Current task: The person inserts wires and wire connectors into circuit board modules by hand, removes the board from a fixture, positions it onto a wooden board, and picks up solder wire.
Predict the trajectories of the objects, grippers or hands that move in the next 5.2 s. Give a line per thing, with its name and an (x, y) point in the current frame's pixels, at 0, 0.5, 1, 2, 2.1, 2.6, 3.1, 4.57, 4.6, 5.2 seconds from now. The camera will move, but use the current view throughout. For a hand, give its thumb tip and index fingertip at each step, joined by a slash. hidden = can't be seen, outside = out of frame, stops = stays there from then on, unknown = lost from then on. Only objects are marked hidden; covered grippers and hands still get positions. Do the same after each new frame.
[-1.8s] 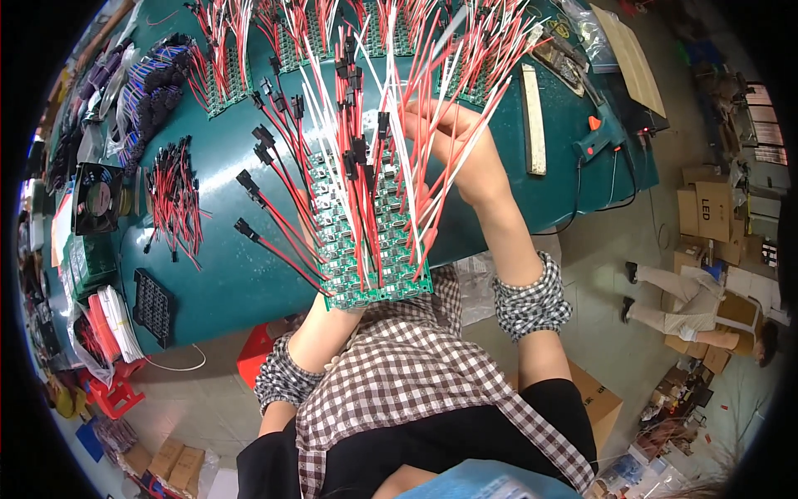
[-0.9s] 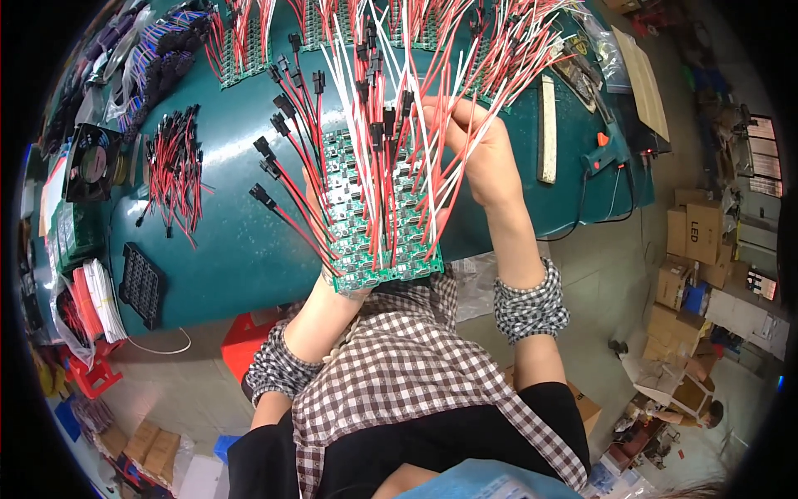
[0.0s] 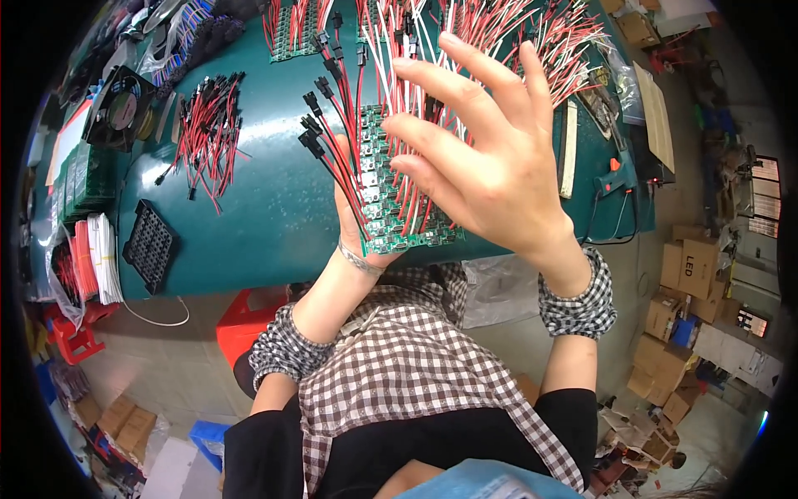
green circuit board with red and white wires: (399, 185) (381, 179) (337, 157) (295, 167) (313, 154) (317, 154) (327, 177) hidden hidden (344, 181)
thin brown wooden board: (656, 119) (656, 119) (656, 119) (677, 127) (674, 127) (704, 149) (707, 240) (337, 134) (338, 134) (544, 237)
left hand: (337, 138)/(402, 119) (317, 141)/(399, 119) (294, 121)/(370, 90) (242, 132)/(328, 99) (242, 128)/(328, 88) (255, 125)/(350, 98) (289, 143)/(353, 110) unknown
right hand: (414, 157)/(410, 132) (609, 108)/(614, 95) (692, 162)/(704, 169) (693, 149)/(693, 159) (678, 130)/(675, 137) (722, 181)/(718, 183) (668, 217)/(669, 189) (374, 193)/(404, 123) (372, 192)/(402, 123) (575, 234)/(531, 211)

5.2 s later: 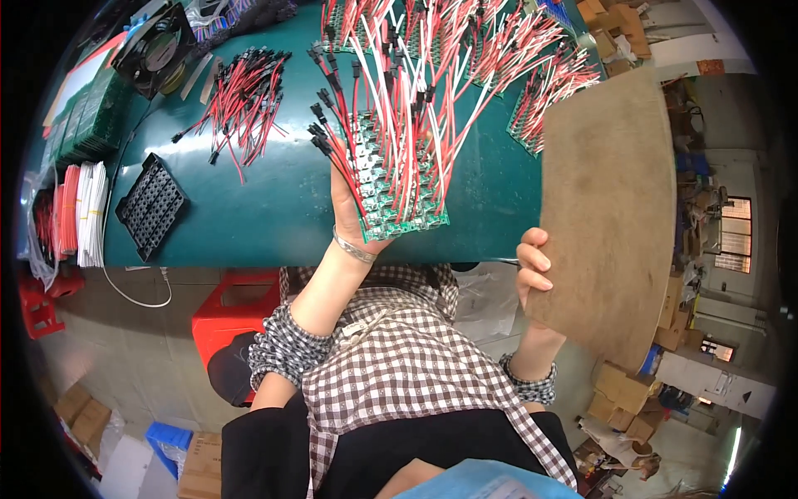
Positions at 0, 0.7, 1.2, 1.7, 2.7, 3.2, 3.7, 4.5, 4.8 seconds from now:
green circuit board with red and white wires: (395, 177) (401, 175) (402, 175) hidden hidden hidden hidden (448, 201) (432, 203)
thin brown wooden board: (606, 215) (525, 174) (498, 138) (434, 129) (401, 140) (393, 149) (385, 143) (480, 209) (446, 216)
right hand: (584, 241)/(556, 220) (526, 199)/(471, 185) (510, 185)/(497, 164) (499, 167)/(507, 136) (446, 172)/(477, 125) (421, 194)/(415, 159) (376, 255)/(428, 170) (433, 283)/(449, 229) (409, 276)/(416, 236)

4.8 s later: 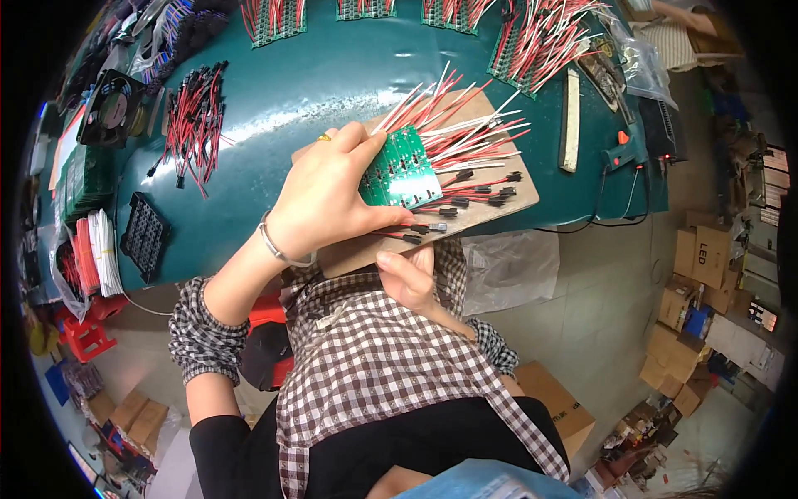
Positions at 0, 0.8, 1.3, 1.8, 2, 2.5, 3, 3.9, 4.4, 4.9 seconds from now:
green circuit board with red and white wires: (384, 175) (372, 166) (381, 169) (373, 188) (372, 190) (367, 181) stops
thin brown wooden board: (430, 181) (395, 168) (385, 176) stops
long off-white bar: (570, 120) (570, 120) (570, 120) (580, 138) (597, 157) (481, 165) (474, 158) stops
left hand: (398, 218)/(381, 136) (378, 216)/(383, 130) (380, 228)/(386, 132) (367, 242)/(374, 145) stops
right hand: (380, 257)/(387, 211) (365, 266)/(358, 228) (417, 301)/(397, 259) (570, 129)/(585, 132) (590, 162)/(601, 148) (502, 188)/(481, 157) (499, 182)/(478, 153) (498, 183)/(474, 154) (497, 184)/(473, 152) (518, 198)/(520, 163)

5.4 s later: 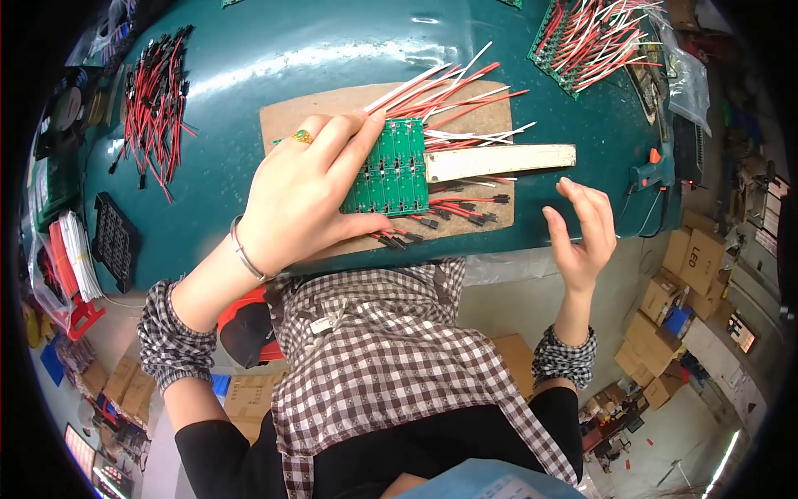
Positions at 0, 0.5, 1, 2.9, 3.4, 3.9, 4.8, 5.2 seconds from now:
green circuit board with red and white wires: (364, 172) (347, 172) stops
thin silver solder wire: hidden hidden hidden hidden hidden outside (466, 248) (453, 126)
left hand: (374, 223)/(382, 112) (382, 221)/(375, 113) (206, 258)/(179, 265) unknown
right hand: (545, 209)/(564, 183) (537, 207)/(554, 180) (439, 247)/(428, 235) unknown

